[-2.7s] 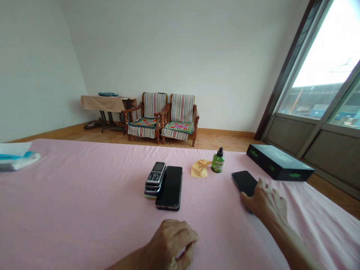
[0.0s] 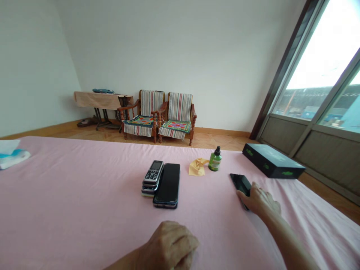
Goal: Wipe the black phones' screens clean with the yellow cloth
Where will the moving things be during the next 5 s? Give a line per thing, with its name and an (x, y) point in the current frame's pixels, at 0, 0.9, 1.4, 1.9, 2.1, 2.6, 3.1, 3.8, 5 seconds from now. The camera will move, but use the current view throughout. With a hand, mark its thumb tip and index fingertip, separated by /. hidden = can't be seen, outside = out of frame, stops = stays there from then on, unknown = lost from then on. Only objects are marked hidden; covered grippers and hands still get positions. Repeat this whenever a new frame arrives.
black smartphone: (247, 192) (226, 190) (173, 181) (169, 182) stops
yellow cloth: (197, 167) (197, 167) (197, 167) (197, 167) (197, 167) (198, 165) (229, 193) (234, 206) (229, 194)
left hand: (190, 247)/(200, 250) (192, 249)/(199, 252) (194, 252)/(199, 254) (191, 249)/(200, 254) (191, 249)/(199, 254) (194, 248)/(194, 249) (192, 225)/(197, 220) (209, 195)/(205, 204) (215, 207)/(188, 182)
right hand: (240, 188)/(249, 188) (225, 185)/(228, 191) (177, 175)/(178, 180) (182, 180)/(181, 176) (190, 179)/(189, 174) (195, 175)/(194, 171) (221, 170)/(219, 172) (224, 178)/(218, 182) (231, 181)/(225, 179)

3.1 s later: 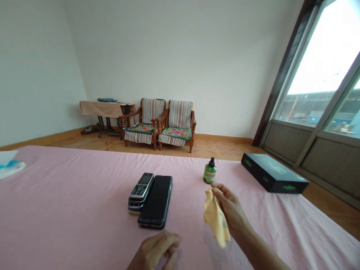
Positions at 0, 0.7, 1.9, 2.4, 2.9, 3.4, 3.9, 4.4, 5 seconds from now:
yellow cloth: (216, 216) (216, 235) (213, 219) (213, 219) (203, 215) (214, 222) (205, 221) (204, 223) (198, 227)
left hand: (176, 253)/(182, 247) (196, 216)/(192, 227) (202, 232)/(178, 199) (204, 234)/(190, 203) (198, 222)/(191, 207) (197, 218)/(197, 229) (188, 212)/(186, 220) (201, 221)/(195, 224) (190, 216)/(198, 220)
right hand: (212, 186)/(211, 187) (214, 196)/(210, 199) (222, 200)/(216, 197) (224, 197)/(218, 194) (215, 215)/(210, 208) (220, 207)/(224, 212) (218, 202)/(218, 212) (210, 208)/(213, 210) (203, 232)/(194, 232)

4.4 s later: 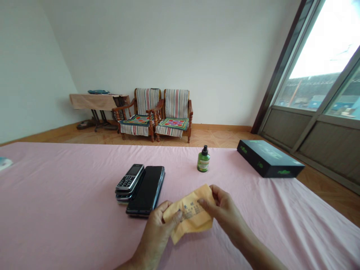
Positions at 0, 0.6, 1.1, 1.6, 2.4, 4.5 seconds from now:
yellow cloth: (190, 213) (182, 218) (182, 224) (198, 200) (181, 208) hidden
green spray bottle: (204, 160) (204, 160) (204, 160) (204, 160) (204, 160) (205, 171)
left hand: (188, 211)/(184, 213) (177, 207)/(186, 209) (181, 206)/(187, 204) (182, 210)/(182, 205) (181, 208)/(184, 208) unknown
right hand: (199, 197)/(203, 199) (190, 222)/(180, 222) (190, 220)/(184, 213) (204, 206)/(197, 203) (185, 231)/(176, 225) (200, 169)/(203, 163)

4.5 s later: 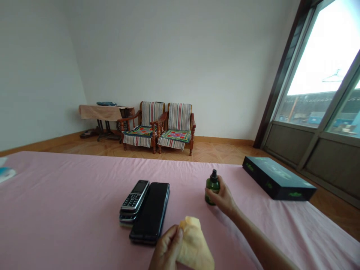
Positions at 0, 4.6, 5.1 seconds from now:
green spray bottle: (213, 189) (227, 219) (228, 218)
right hand: (208, 188)/(211, 181) (223, 215)/(219, 195) (223, 215)/(220, 196)

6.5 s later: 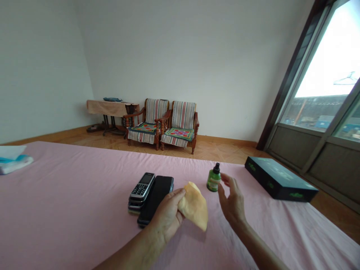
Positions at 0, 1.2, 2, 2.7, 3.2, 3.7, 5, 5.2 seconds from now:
black smartphone: (157, 197) (157, 197) (159, 199) (163, 200) (190, 232) (192, 243) (194, 244) (195, 248)
yellow cloth: (194, 205) (206, 229) (208, 236) (208, 237) (222, 221) (211, 231) (189, 210) (188, 214)
left hand: (188, 189)/(189, 190) (207, 204)/(210, 209) (160, 226)/(162, 211) (160, 221)/(161, 211) (198, 267)/(196, 251) (194, 247)/(192, 231) outside outside
right hand: (217, 186)/(220, 175) (209, 221)/(199, 208) (206, 222)/(203, 224) (206, 221)/(202, 226) (220, 209)/(215, 211) (209, 218)/(203, 220) (194, 208)/(186, 214) (194, 212)/(183, 216)

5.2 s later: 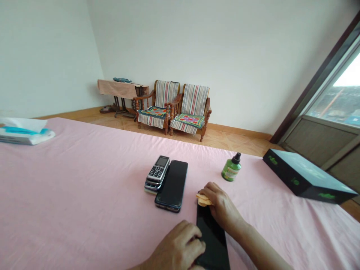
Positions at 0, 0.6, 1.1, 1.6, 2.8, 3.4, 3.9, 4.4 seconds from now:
yellow cloth: (204, 200) (209, 229) (209, 198) (205, 218) (207, 199) (204, 198) (215, 202) (231, 199)
right hand: (210, 199)/(198, 201) (214, 230)/(202, 234) (215, 200)/(204, 199) (212, 217)/(199, 218) (212, 199)/(200, 196) (206, 197)/(199, 199) (218, 202)/(210, 204) (229, 199)/(225, 202)

